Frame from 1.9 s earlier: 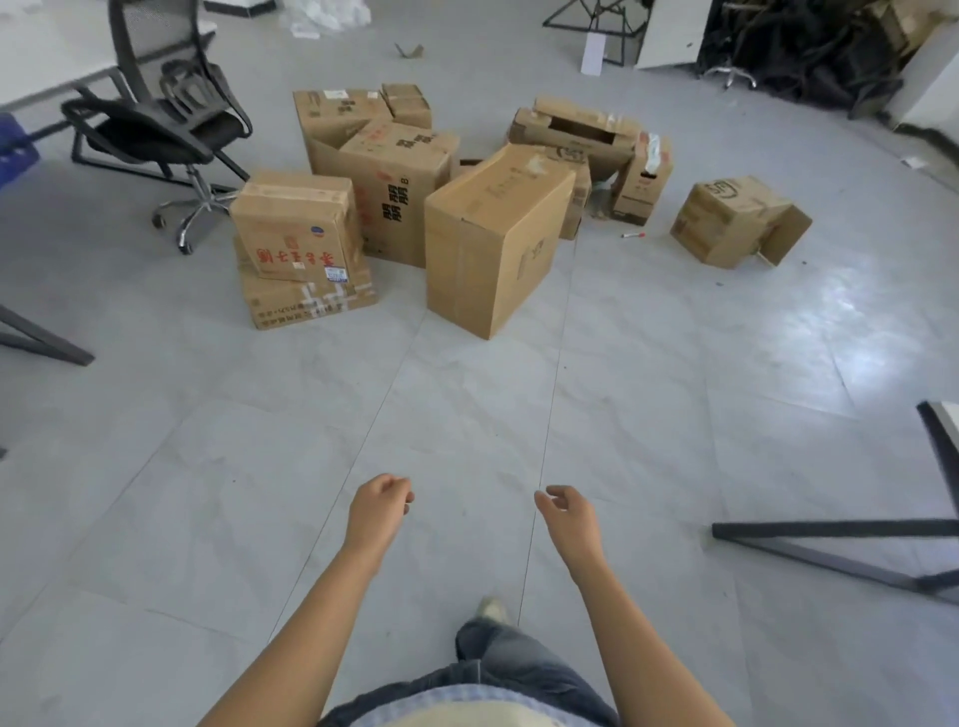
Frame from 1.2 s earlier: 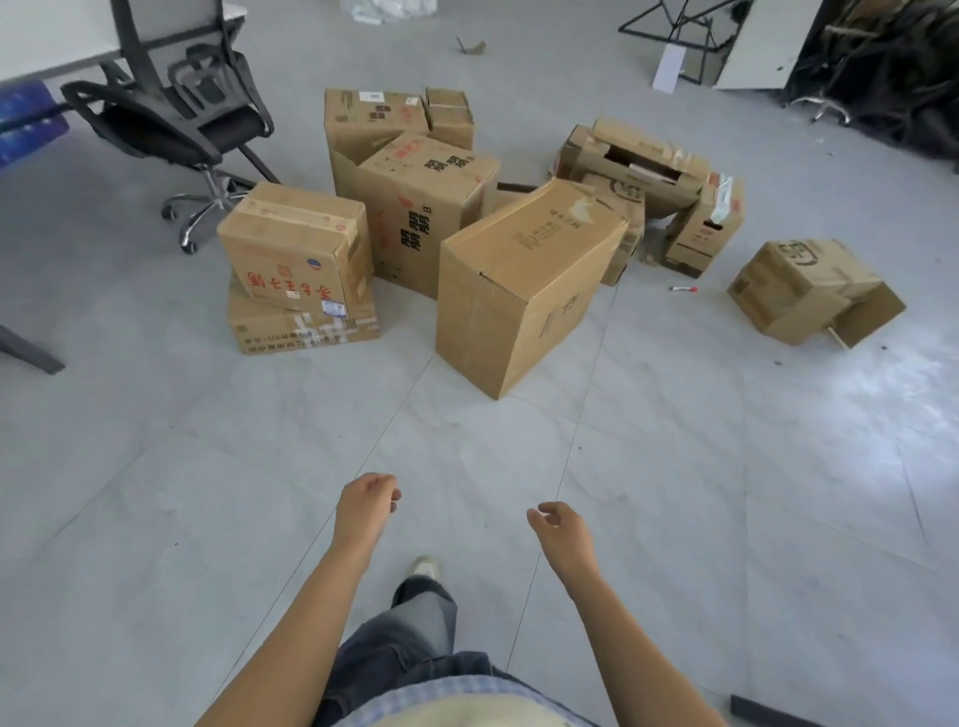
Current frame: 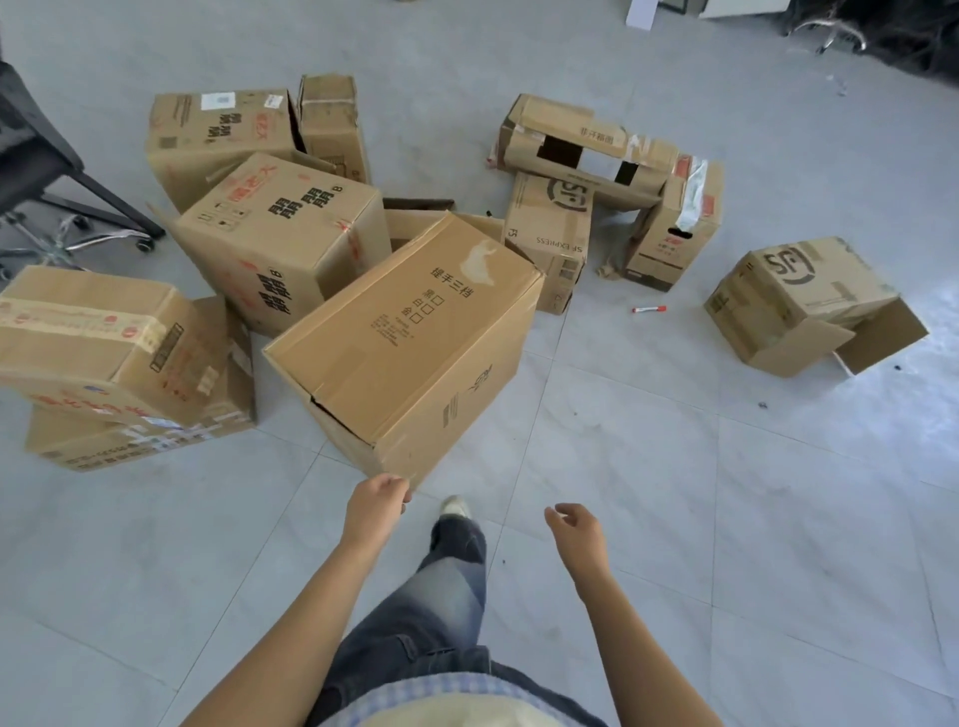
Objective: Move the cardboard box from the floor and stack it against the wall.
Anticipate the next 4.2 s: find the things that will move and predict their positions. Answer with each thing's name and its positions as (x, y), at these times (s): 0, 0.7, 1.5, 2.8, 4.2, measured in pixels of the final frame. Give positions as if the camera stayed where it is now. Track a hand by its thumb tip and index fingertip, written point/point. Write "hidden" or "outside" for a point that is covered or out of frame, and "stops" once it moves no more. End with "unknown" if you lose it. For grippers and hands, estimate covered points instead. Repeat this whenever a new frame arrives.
large tall brown cardboard box: (408, 345) (408, 345) (408, 345) (437, 339) (452, 429)
left hand: (400, 482)/(408, 496) (473, 285)/(479, 288) (451, 223)/(443, 226) (346, 229)/(341, 257) (395, 362)/(405, 379)
right hand: (547, 508)/(553, 507) (576, 299)/(580, 306) (521, 235)/(524, 240) (488, 225)/(477, 206) (491, 301)/(481, 281)

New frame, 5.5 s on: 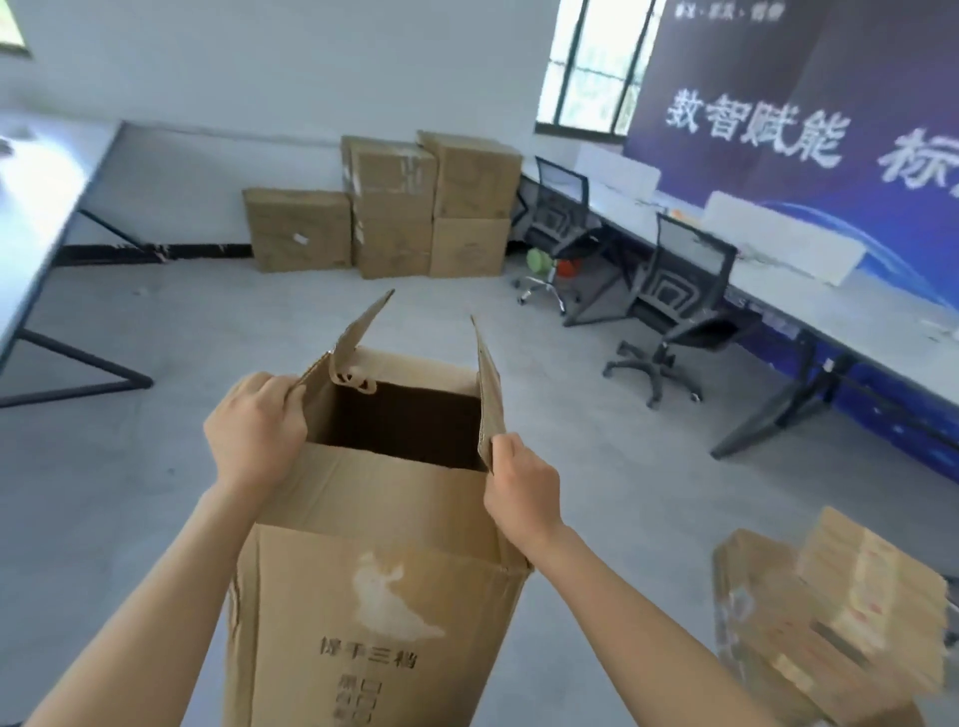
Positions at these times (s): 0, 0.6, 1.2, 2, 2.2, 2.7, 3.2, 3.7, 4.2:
large tall brown cardboard box: (382, 547) (259, 460) (194, 315) (199, 221) (206, 210) (220, 179) (203, 167) (202, 158) (219, 155)
left hand: (286, 384)/(294, 393) (153, 319)/(166, 335) (103, 183)/(110, 188) (127, 136)/(130, 148) (145, 136)/(146, 146) (163, 121)/(164, 123) (157, 121)/(156, 128) (175, 122)/(176, 139) (197, 123)/(198, 137)
right hand: (507, 499)/(496, 474) (360, 376)/(349, 352) (275, 261)/(258, 240) (250, 188)/(239, 169) (250, 182)/(242, 164) (252, 148)/(242, 147) (226, 145)/(220, 139) (218, 136)/(211, 136) (231, 143)/(222, 141)

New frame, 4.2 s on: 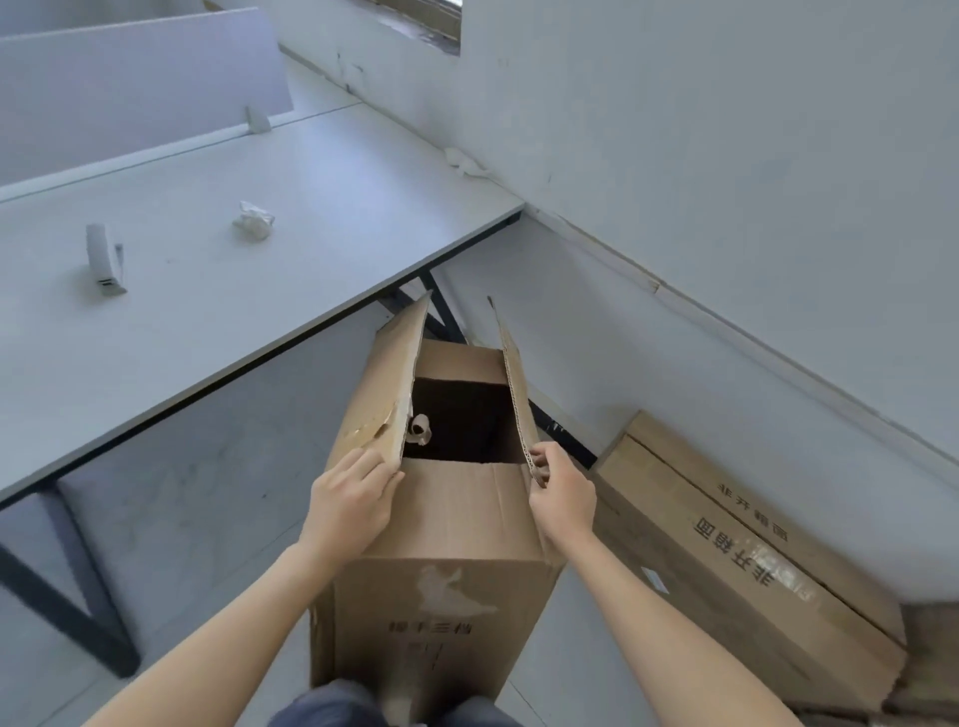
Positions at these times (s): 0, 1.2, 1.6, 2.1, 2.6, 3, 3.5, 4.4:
large tall brown cardboard box: (437, 525) (452, 397) (477, 374) (466, 363) (536, 352) (532, 357) (542, 366) (542, 366)
left hand: (393, 453)/(389, 471) (422, 463)/(408, 463) (464, 440)/(442, 432) (469, 459)/(441, 444) (549, 445)/(518, 426) (545, 453)/(515, 450) (524, 456)/(500, 450) outside
right hand: (543, 481)/(529, 453) (540, 452)/(495, 416) (572, 411)/(521, 384) (561, 407)/(511, 388) (663, 414)/(619, 379) (633, 440)/(615, 409) (609, 428)/(611, 417) (399, 660)/(348, 632)

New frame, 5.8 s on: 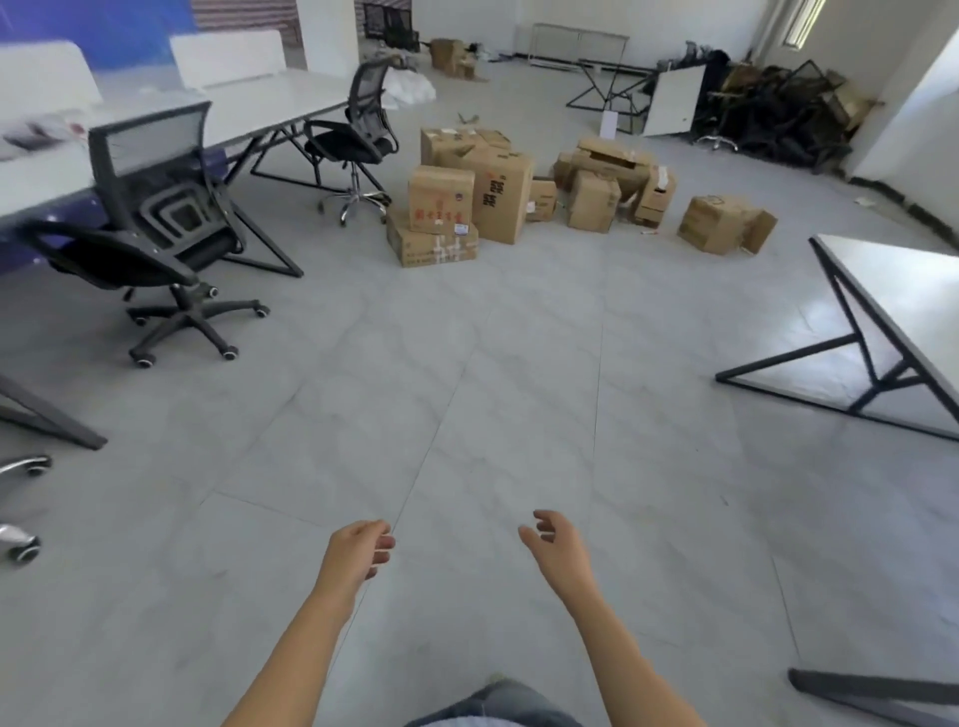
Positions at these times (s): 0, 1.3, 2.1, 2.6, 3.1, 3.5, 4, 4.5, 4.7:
left hand: (385, 524)/(394, 533) (462, 294)/(467, 294) (515, 220)/(518, 221) (518, 171)/(521, 170) (541, 163)/(544, 163) (554, 153)/(556, 155) (562, 132)/(564, 129) (589, 130)/(592, 129) (598, 126)/(601, 125)
right hand: (521, 525)/(533, 511) (533, 314)/(539, 320) (571, 230)/(573, 237) (568, 190)/(571, 198) (590, 172)/(593, 178) (599, 164)/(601, 170) (602, 142)/(605, 147) (627, 138)/(629, 144) (632, 133)/(634, 138)

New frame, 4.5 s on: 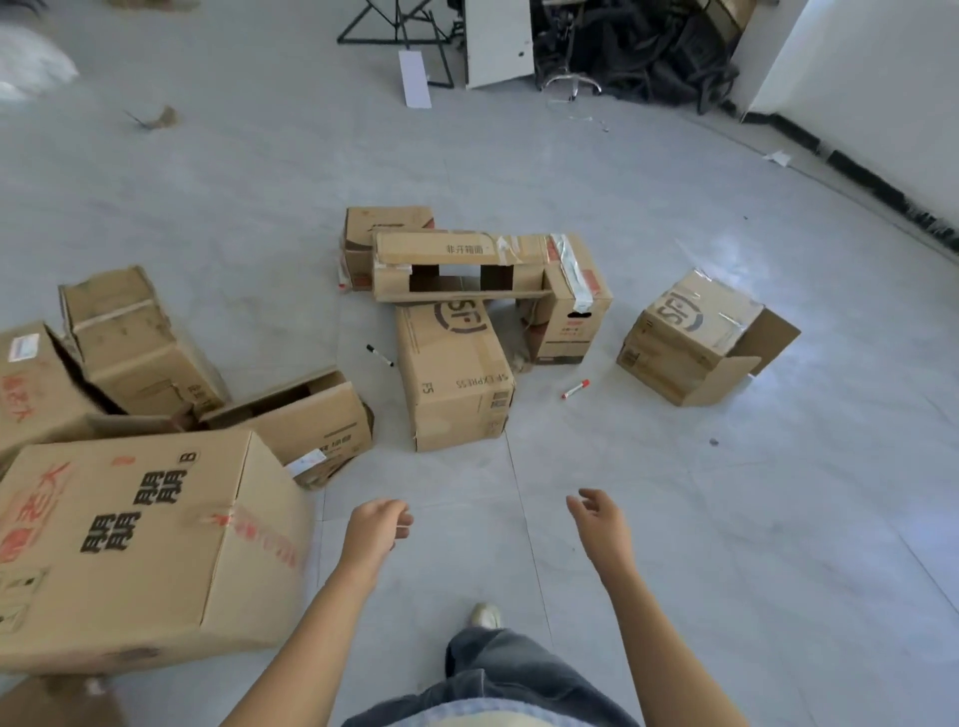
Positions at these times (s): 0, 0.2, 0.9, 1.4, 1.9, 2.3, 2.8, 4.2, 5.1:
long narrow open cardboard box with tape strips: (460, 265) (460, 265) (460, 265) (460, 265) (460, 265) (443, 265) (450, 229) (587, 188) (806, 533)
left hand: (400, 505)/(408, 512) (427, 433)/(440, 437) (449, 254)/(456, 254) (438, 250)/(442, 258) (461, 308)/(452, 294) (434, 309)/(434, 297) (428, 251)/(433, 237) (534, 113)/(540, 112) (819, 443)/(834, 423)
right hand: (568, 498)/(576, 493) (567, 420)/(571, 419) (557, 275)/(562, 282) (528, 236)/(531, 241) (512, 269)/(502, 251) (524, 271)/(498, 253) (514, 195)/(511, 201) (696, 121)/(684, 114) outside

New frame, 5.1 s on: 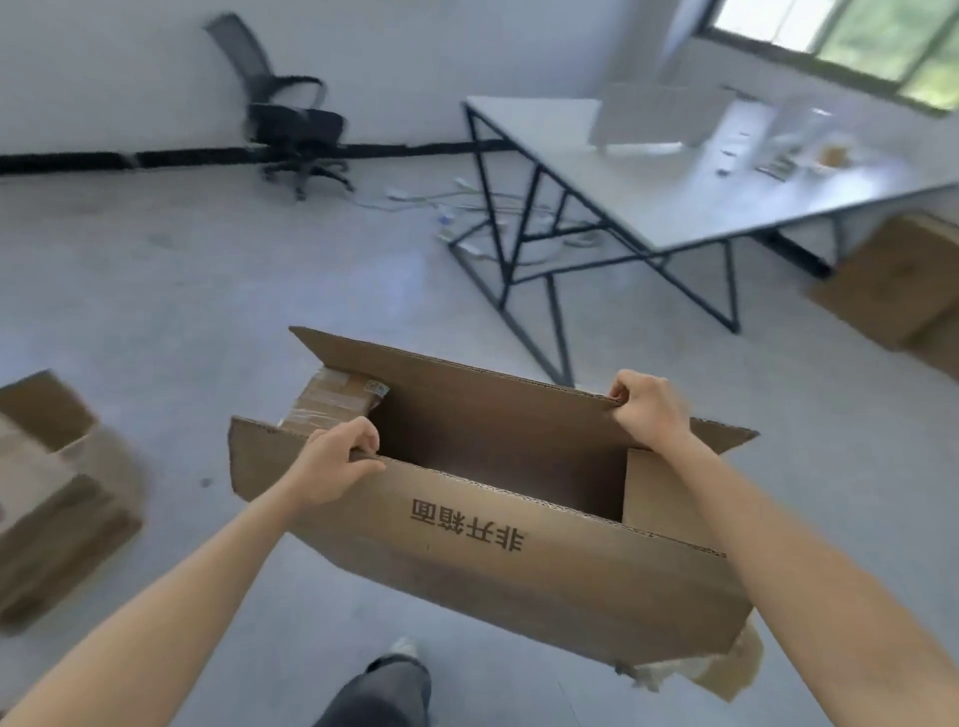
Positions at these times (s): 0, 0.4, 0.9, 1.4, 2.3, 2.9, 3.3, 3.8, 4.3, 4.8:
long narrow open cardboard box with tape strips: (494, 502) (642, 516) (860, 671) outside outside outside outside outside outside outside
left hand: (382, 465)/(375, 456) (546, 443)/(550, 430) (737, 527)/(752, 520) (873, 565)/(892, 565) outside outside outside outside outside outside
right hand: (618, 409)/(609, 396) (814, 519)/(827, 508) outside outside outside outside outside outside outside outside

